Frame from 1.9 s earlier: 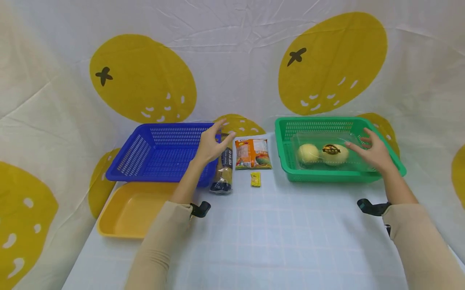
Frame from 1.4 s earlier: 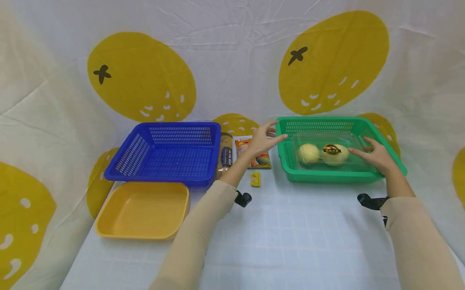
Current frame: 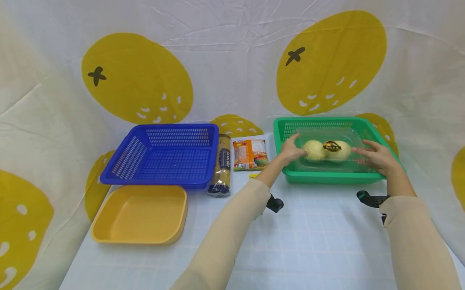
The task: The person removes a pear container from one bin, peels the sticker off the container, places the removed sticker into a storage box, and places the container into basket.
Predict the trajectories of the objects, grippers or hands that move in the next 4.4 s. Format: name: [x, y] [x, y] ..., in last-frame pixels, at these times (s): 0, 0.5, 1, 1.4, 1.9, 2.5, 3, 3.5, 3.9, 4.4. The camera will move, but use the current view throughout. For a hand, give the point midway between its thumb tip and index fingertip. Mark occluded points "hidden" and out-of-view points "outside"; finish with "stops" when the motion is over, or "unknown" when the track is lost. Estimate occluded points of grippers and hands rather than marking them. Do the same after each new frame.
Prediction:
clear plastic container of pears: [328, 149] [330, 143] [321, 137] [301, 149] [274, 168] [252, 197] [250, 205] [254, 216] stops
black and gold sticker: [332, 147] [334, 139] [322, 133] [302, 144] [274, 163] [251, 193] [250, 202] [254, 213] [252, 209] [253, 209]
left hand: [306, 143] [306, 136] [292, 128] [268, 140] [238, 162] [212, 195] [212, 204] [218, 216] [217, 212] [218, 211]
right hand: [360, 144] [363, 139] [359, 132] [340, 142] [314, 163] [289, 192] [287, 202] [290, 211] [288, 209] [287, 208]

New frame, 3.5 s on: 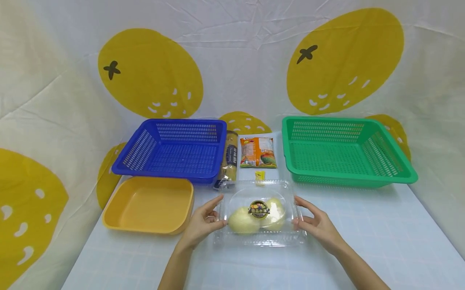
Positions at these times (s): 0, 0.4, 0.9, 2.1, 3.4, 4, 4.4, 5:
left hand: [224, 211] [222, 207] [223, 206] [231, 196] [252, 203] stops

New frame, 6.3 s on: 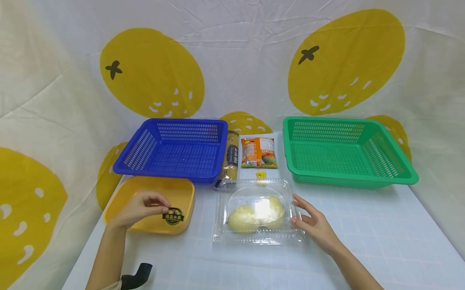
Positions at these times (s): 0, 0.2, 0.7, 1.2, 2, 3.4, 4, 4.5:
black and gold sticker: [173, 216] [154, 222] [145, 217] [145, 208] stops
left hand: [166, 211] [146, 217] [136, 213] [138, 203] [146, 205] [142, 209] [138, 196] [190, 211]

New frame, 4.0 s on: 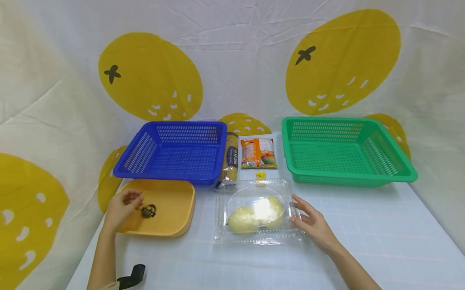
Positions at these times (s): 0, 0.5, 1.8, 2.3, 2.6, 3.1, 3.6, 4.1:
clear plastic container of pears: [259, 213] [259, 213] [251, 210] [249, 213] [249, 209] [244, 189] [228, 160] [201, 138]
left hand: [139, 198] [190, 213] [211, 217] [209, 219] [208, 215] [201, 195] [186, 165] [163, 139]
right hand: [293, 208] [292, 211] [289, 210] [290, 213] [291, 210] [286, 191] [265, 160] [233, 133]

